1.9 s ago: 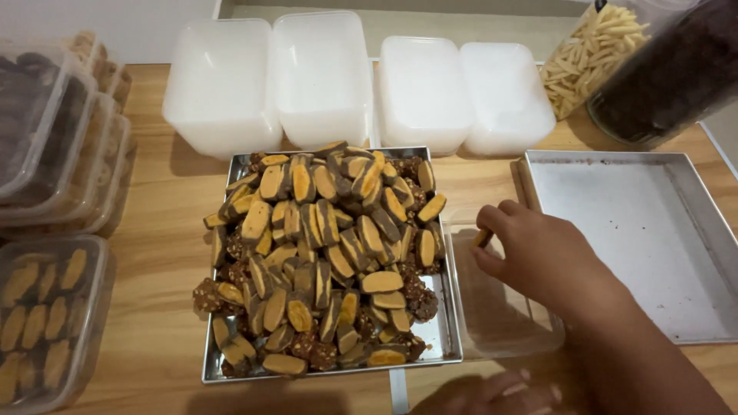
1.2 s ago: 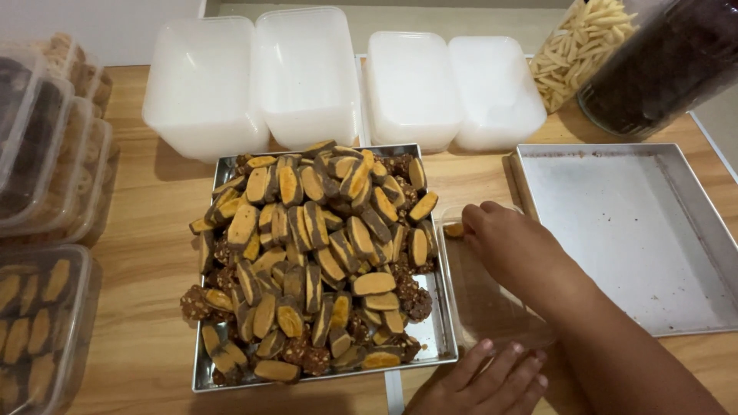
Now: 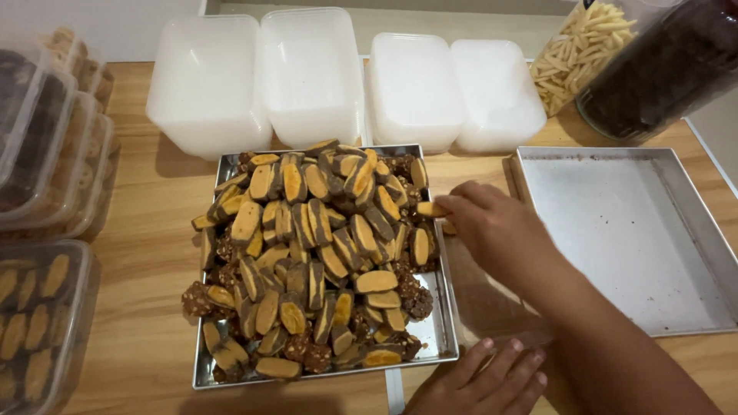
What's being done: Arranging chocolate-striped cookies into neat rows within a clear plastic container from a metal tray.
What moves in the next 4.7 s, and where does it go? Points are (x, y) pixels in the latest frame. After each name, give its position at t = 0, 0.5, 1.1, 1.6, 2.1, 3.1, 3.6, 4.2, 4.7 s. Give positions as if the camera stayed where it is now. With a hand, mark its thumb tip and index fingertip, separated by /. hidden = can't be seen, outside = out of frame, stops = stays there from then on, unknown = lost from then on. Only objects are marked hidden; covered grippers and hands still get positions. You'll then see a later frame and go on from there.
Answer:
chocolate-striped oval cookie: (431, 209) (471, 240) (456, 244) (459, 243) (458, 242) hidden hidden (459, 243) (459, 243)
chocolate-striped oval cookie: (420, 246) (420, 246) (420, 246) (420, 246) (420, 246) (422, 247) (435, 242) (501, 239) (492, 232)
right hand: (447, 224)/(439, 204) (487, 243)/(474, 234) (472, 242)/(471, 241) (468, 254)/(467, 234) (469, 251)/(470, 233) (422, 265)/(415, 229) (433, 260)/(417, 231) (493, 252)/(505, 243) (497, 229)/(487, 229)

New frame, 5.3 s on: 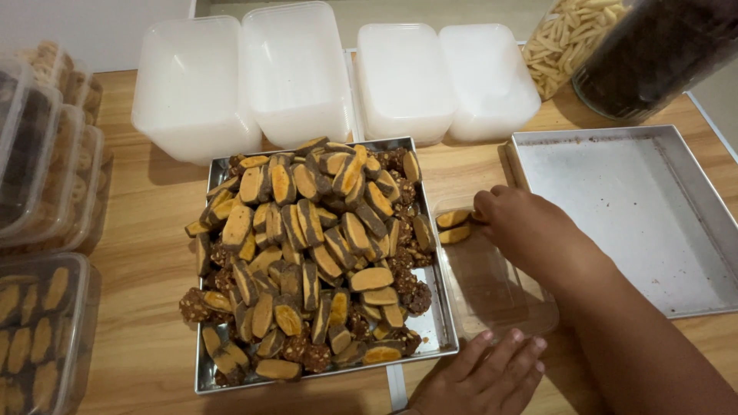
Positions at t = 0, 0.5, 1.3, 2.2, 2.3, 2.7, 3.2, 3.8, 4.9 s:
chocolate-striped oval cookie: (423, 234) (423, 234) (422, 236) (467, 244) (472, 245) (490, 248) (485, 231) hidden (484, 227)
right hand: (485, 230)/(491, 224) (506, 218)/(490, 222) (424, 259)/(408, 220) (495, 257)/(507, 249) (490, 257)/(506, 249) (496, 254)/(497, 242) (494, 231)/(498, 232) (468, 249)/(474, 230) (466, 229)/(469, 221)

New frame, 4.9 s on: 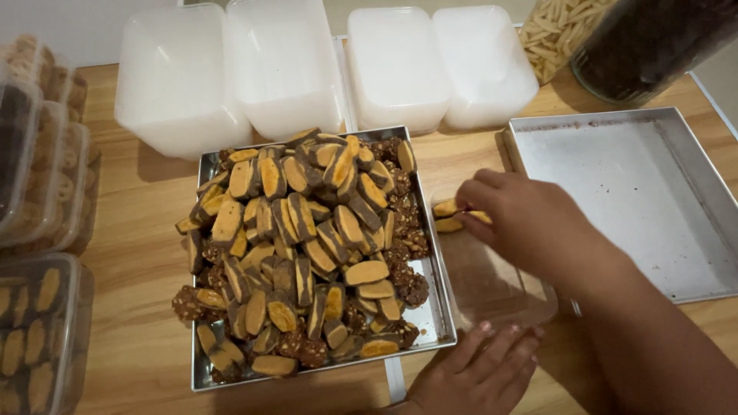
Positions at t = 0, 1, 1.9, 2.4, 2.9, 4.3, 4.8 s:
chocolate-striped oval cookie: (366, 272) (374, 273) (455, 241) stops
chocolate-striped oval cookie: (375, 289) (375, 289) (375, 289) (375, 289) (375, 289) (425, 279) (494, 231)
left hand: (522, 377)/(533, 354) (502, 403)/(530, 359) (520, 379)/(531, 349) (519, 379)/(530, 351) (518, 377)/(529, 353) (507, 383)/(529, 354) (518, 379)/(527, 353)
right hand: (463, 220)/(466, 212) (392, 285)/(391, 274) (478, 236)/(474, 239) (468, 251)/(470, 246) (443, 231)/(450, 223) (420, 281)/(393, 255) (501, 222)/(505, 228)

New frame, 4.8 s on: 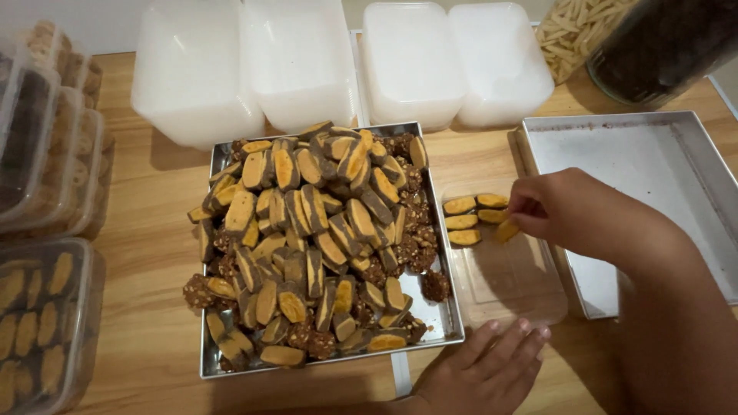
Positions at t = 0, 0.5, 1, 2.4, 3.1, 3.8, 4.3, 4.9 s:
chocolate-striped oval cookie: (507, 229) (499, 239) (492, 234) hidden (498, 232) stops
chocolate-striped oval cookie: (393, 293) (393, 293) (393, 293) (393, 293) (393, 293) (379, 289) (469, 238) (462, 253)
left hand: (530, 377)/(539, 352) (529, 376)/(539, 351) (526, 374)/(539, 349) (525, 375)/(538, 350) (520, 372)/(536, 350) (509, 383)/(530, 360) (514, 380)/(532, 351) (522, 378)/(534, 355)
right hand: (515, 220)/(519, 226) (517, 236)/(516, 241) (508, 236)/(513, 240) (480, 247)/(477, 212) (473, 229)/(473, 210) (400, 317)/(378, 311) (493, 258)/(481, 244) (490, 260)/(488, 258)

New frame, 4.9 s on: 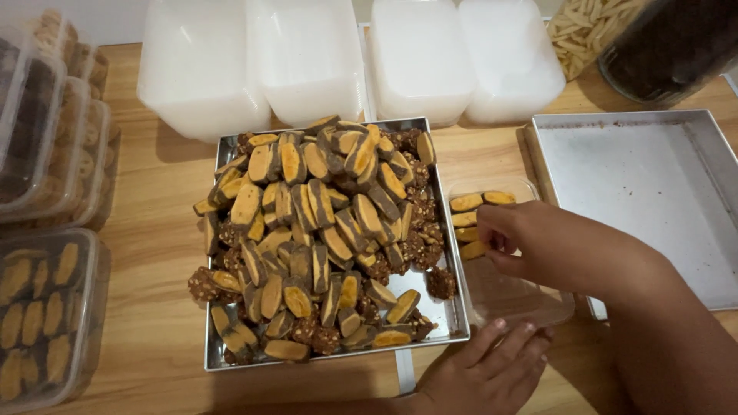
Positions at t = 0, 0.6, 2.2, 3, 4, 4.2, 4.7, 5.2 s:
chocolate-striped oval cookie: (402, 305) (402, 305) (392, 311) (402, 308) (511, 251) (511, 254) (503, 250) (508, 254)
left hand: (532, 377)/(543, 355) (530, 378)/(543, 356) (512, 390)/(535, 363) (506, 381)/(540, 356) (566, 391)/(569, 363) (558, 385)/(567, 361) (562, 375)/(565, 365) (556, 382)/(561, 363)
right hand: (500, 258)/(498, 256) (494, 261)/(495, 259) (420, 314)/(404, 311) (438, 319)/(415, 310) (525, 255)/(519, 252) (526, 273)/(505, 255) (536, 270)/(513, 252) (532, 268)/(515, 258)

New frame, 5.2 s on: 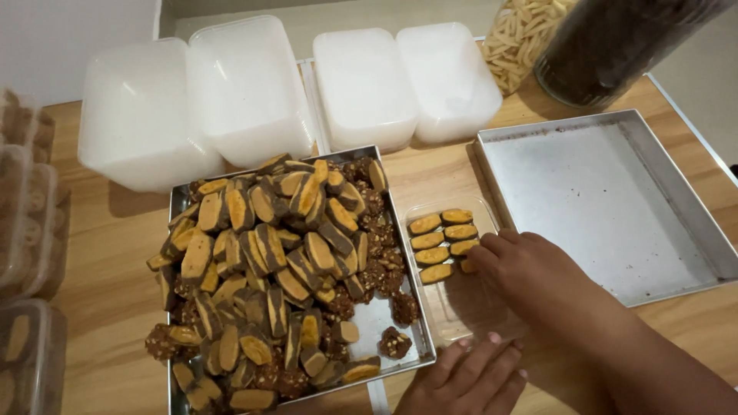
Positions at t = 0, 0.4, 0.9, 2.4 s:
left hand: (517, 392)/(521, 372) (516, 394)/(520, 372) (511, 394)/(519, 370) outside/(545, 411)
right hand: (493, 277)/(475, 269) (485, 274)/(478, 272) (475, 287)/(455, 272) (482, 246)/(484, 234)

